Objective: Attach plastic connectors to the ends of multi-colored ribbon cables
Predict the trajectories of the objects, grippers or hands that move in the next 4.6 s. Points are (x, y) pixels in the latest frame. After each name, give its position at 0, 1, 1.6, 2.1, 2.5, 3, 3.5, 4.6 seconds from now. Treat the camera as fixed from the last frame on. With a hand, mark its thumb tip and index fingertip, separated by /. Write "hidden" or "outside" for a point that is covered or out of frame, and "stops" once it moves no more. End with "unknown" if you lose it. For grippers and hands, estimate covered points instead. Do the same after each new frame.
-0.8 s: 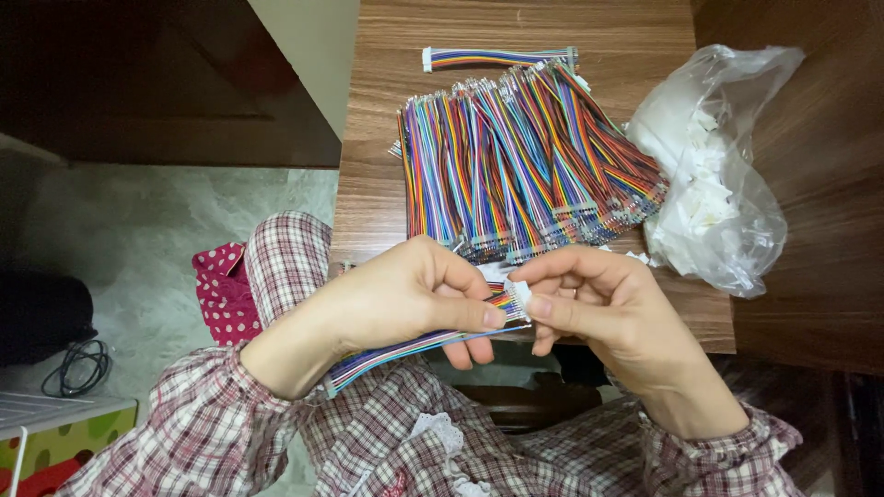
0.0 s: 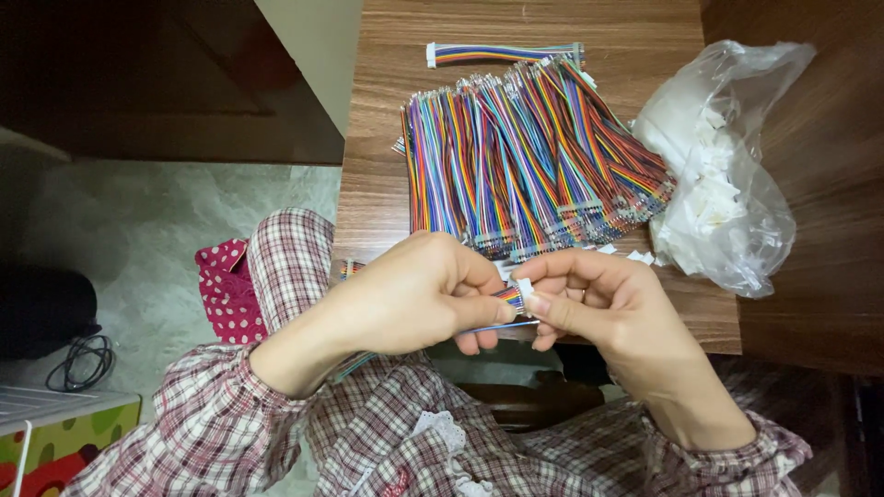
multi-colored ribbon cable: (435, 329) (451, 314) (453, 314) (466, 300) (471, 298) (464, 310) (410, 304) (416, 322)
white plastic connector: (526, 291) (527, 292) (530, 292) (533, 284) (538, 279) (530, 275) (519, 289) (510, 298)
left hand: (514, 313)/(493, 335) (516, 307)/(495, 334) (520, 306)/(489, 335) (505, 296)/(467, 310) (516, 296)/(500, 300) (516, 331)/(513, 299) (496, 313)/(492, 313) (486, 321)/(469, 333)
right hand: (530, 304)/(519, 279) (524, 303)/(517, 287) (531, 303)/(520, 282) (535, 297)/(527, 273) (548, 284)/(533, 264) (539, 278)/(524, 258) (525, 294)/(502, 264) (521, 305)/(496, 279)

